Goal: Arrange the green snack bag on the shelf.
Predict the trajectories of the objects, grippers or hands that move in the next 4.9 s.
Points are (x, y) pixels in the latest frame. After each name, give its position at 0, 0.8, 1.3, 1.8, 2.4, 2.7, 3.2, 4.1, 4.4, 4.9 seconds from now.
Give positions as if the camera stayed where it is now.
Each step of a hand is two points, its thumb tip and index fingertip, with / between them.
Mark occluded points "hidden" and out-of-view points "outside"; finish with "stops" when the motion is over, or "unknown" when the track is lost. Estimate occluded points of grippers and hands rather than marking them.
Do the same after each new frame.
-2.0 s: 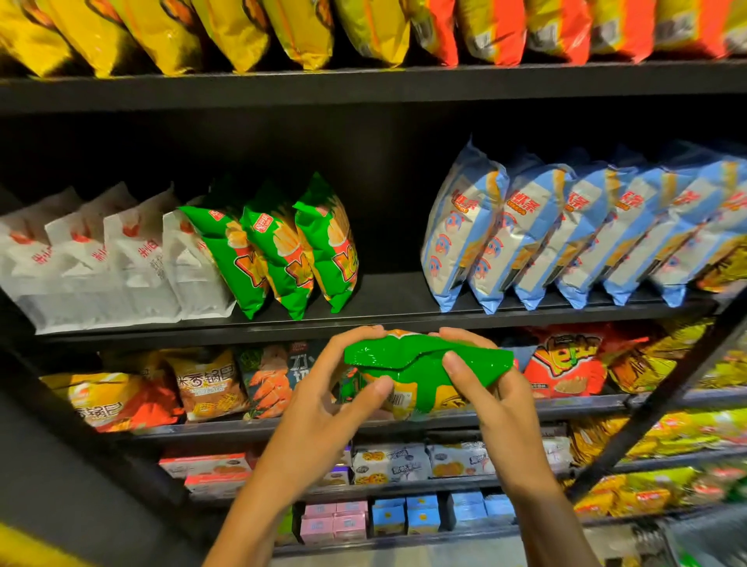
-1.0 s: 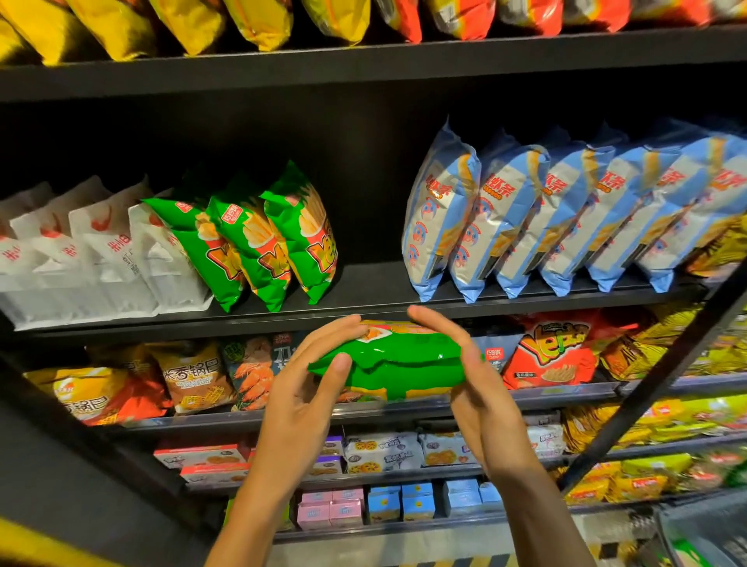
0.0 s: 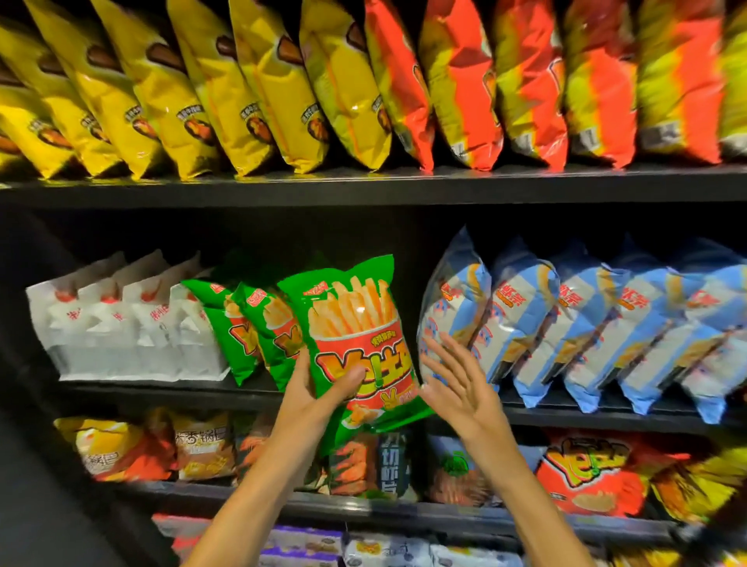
green snack bag with fries picture: (356, 348) (401, 312) (402, 311) (394, 319) stops
green snack bag with fries picture: (317, 316) (317, 316) (317, 316) (317, 316) (315, 307) (328, 318) (329, 320) (301, 485) (284, 499) (284, 529)
green snack bag with fries picture: (273, 331) (273, 331) (273, 331) (273, 331) (273, 331) (273, 331) (247, 316) (256, 330) stops
green snack bag with fries picture: (231, 327) (231, 327) (231, 327) (231, 327) (231, 327) (231, 327) (206, 312) (218, 329) stops
left hand: (369, 373)/(336, 333) (405, 347)/(377, 305) (404, 353)/(375, 308) (387, 374)/(363, 318) (255, 351)/(259, 304) (253, 350)/(260, 304) (278, 359)/(266, 305) (263, 510)/(301, 446) (283, 471)/(283, 438) (280, 496)/(293, 461)
right hand: (416, 385)/(434, 335) (429, 352)/(470, 331) (430, 358)/(466, 335) (446, 379)/(482, 353) (293, 346)/(345, 301) (319, 339)/(354, 302) (322, 353)/(359, 311) (335, 450)/(352, 421) (318, 461)/(333, 441) (320, 483)/(320, 472)

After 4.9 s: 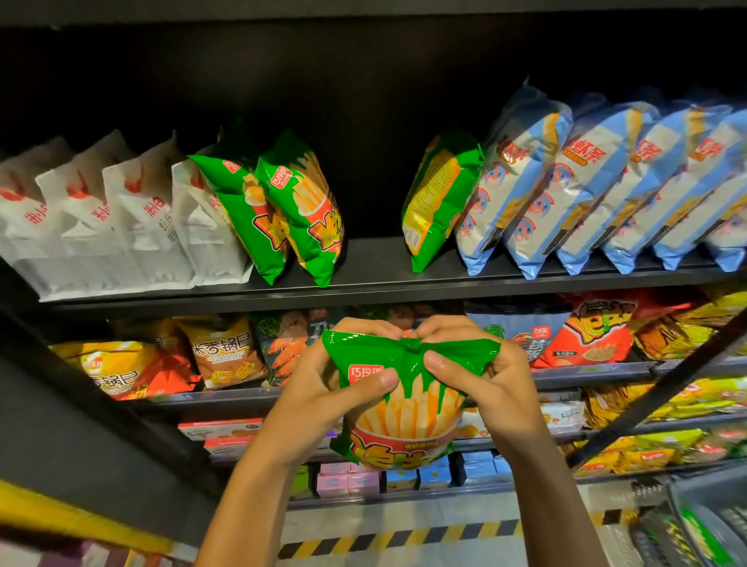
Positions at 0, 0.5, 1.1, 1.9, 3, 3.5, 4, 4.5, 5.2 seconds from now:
green snack bag with fries picture: (406, 397) (405, 388) (401, 401) (428, 373) (364, 342) (402, 357) (431, 378) (449, 396) (419, 391)
left hand: (392, 370)/(393, 338) (376, 361)/(370, 351) (363, 351)/(354, 341) (340, 355)/(396, 347) (332, 360)/(327, 347) (376, 400)/(342, 328) (376, 377)/(388, 333) (411, 389)/(405, 355) (366, 371)/(391, 374)
right hand: (429, 354)/(422, 345) (430, 370)/(427, 362) (458, 334)/(420, 353) (457, 356)/(435, 352) (480, 354)/(406, 348) (442, 380)/(434, 347) (454, 441)/(450, 365) (489, 363)/(481, 371) (501, 360)/(454, 364)

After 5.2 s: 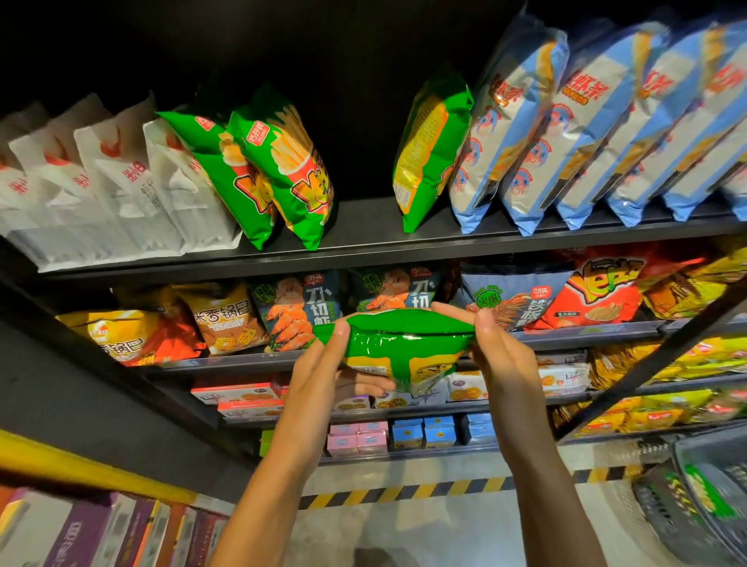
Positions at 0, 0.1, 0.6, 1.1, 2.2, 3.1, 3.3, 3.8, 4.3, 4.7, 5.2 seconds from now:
green snack bag with fries picture: (399, 347) (401, 340) (410, 283) (367, 197) (373, 146) (376, 162) stops
green snack bag with fries picture: (286, 166) (286, 166) (286, 166) (286, 166) (286, 166) (286, 166) (286, 166) (278, 156) (269, 154) (177, 256) (187, 351)
green snack bag with fries picture: (229, 175) (229, 175) (229, 175) (229, 175) (229, 175) (229, 175) (229, 175) (226, 167) (190, 168) stops
left hand: (345, 328)/(375, 332) (352, 329)/(376, 328) (411, 332)/(404, 283) (376, 202)/(330, 178) (376, 196)/(338, 137) (370, 213)/(352, 151) (293, 220)/(271, 160) (245, 267)/(238, 207) (241, 268)/(214, 202) (209, 301)/(186, 261) (149, 359)/(189, 308)
right hand: (480, 313)/(432, 318) (471, 316)/(435, 306) (458, 289)/(442, 256) (417, 230)/(422, 164) (399, 170)/(470, 106) (430, 189)/(509, 119) (374, 212)/(417, 128) (267, 203)/(314, 157) (267, 213)/(316, 164) (218, 346)/(232, 286) (226, 316)/(246, 285)

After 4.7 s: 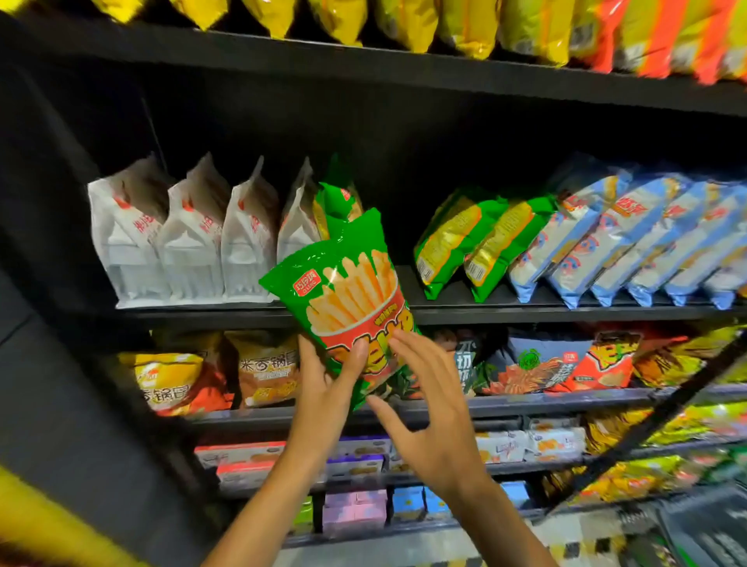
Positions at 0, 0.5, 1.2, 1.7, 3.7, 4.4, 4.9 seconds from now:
green snack bag with fries picture: (348, 306) (358, 397) (348, 436) (355, 447) (374, 425) (336, 420) (338, 404)
left hand: (366, 349)/(342, 312) (346, 400)/(332, 355) (350, 432)/(340, 385) (359, 437)/(355, 425) (325, 406)/(350, 388) (303, 412)/(310, 397) (315, 410)/(303, 378)
right hand: (374, 392)/(392, 337) (393, 363)/(395, 336) (394, 395)/(395, 382) (401, 424)/(390, 418) (414, 401)/(382, 398) (427, 399)/(378, 390) (366, 437)/(377, 381)

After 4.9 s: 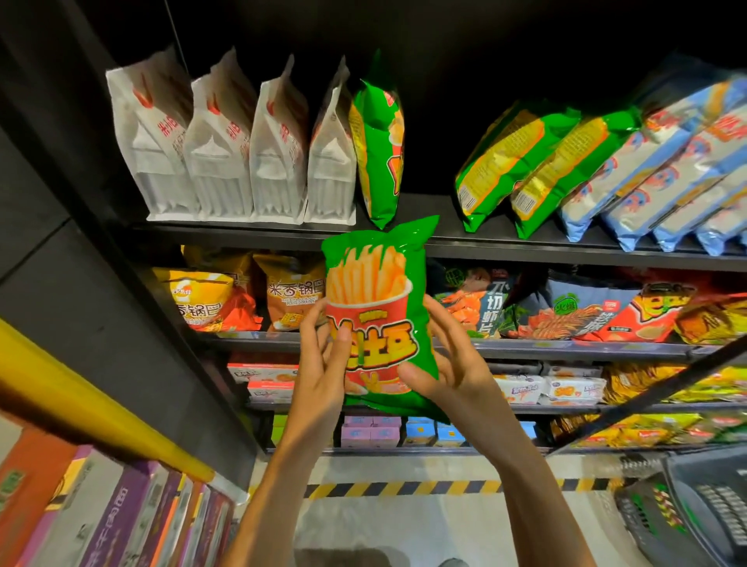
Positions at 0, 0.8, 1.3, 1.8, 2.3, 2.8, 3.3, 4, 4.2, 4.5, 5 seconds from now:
green snack bag with fries picture: (511, 164) (511, 164) (511, 164) (511, 164) (511, 164) (511, 164) (511, 164) (511, 153) (512, 153) (516, 154) (526, 155)
green snack bag with fries picture: (376, 318) (405, 349) (407, 350) (416, 342) (413, 334) (466, 249) (483, 142) (486, 132) (485, 133) (485, 135) (491, 140)
left hand: (346, 328)/(335, 297) (355, 338)/(373, 312) (358, 344)/(374, 312) (368, 347)/(375, 311) (370, 364)/(389, 322) (426, 295)/(382, 225) (470, 182)/(436, 143) (474, 185)/(443, 124) (459, 193)/(444, 130) (460, 200)/(454, 137) (466, 203)/(451, 133)
right hand: (397, 358)/(411, 305) (422, 373)/(420, 328) (448, 345)/(429, 321) (452, 355)/(437, 311) (463, 352)/(446, 305) (501, 305)/(512, 251) (520, 206)/(545, 153) (484, 182)/(562, 134) (491, 183)/(551, 130) (494, 184)/(556, 135) (497, 189)/(564, 138)

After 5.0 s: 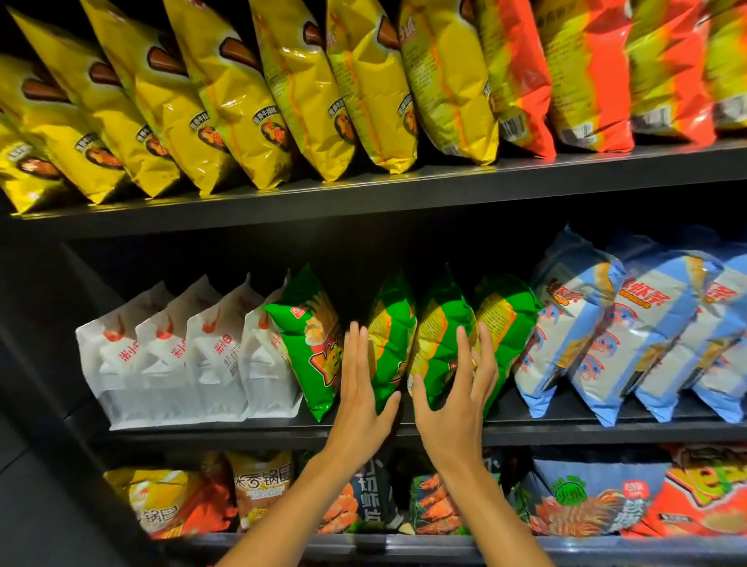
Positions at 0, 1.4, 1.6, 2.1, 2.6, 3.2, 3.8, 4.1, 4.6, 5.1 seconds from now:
green snack bag with fries picture: (442, 339) (436, 358) stops
green snack bag with fries picture: (392, 337) (383, 355) stops
green snack bag with fries picture: (310, 341) (268, 406) (294, 443) (350, 521) (358, 565) outside outside outside outside outside
left hand: (396, 389)/(361, 330) (286, 463)/(260, 426) (276, 494)/(273, 447) (334, 538)/(322, 483) outside/(325, 516) (335, 566)/(334, 516) (341, 545)/(354, 534) (340, 563)/(336, 548) outside (316, 539)/(306, 525)
right hand: (419, 376)/(463, 328) (285, 527)/(304, 442) (344, 491)/(371, 419) (373, 513)/(372, 466) (392, 526)/(395, 511) (399, 535)/(401, 515) (417, 541)/(407, 537) (406, 543)/(407, 535) (413, 556)/(415, 552) (408, 513)/(382, 484)

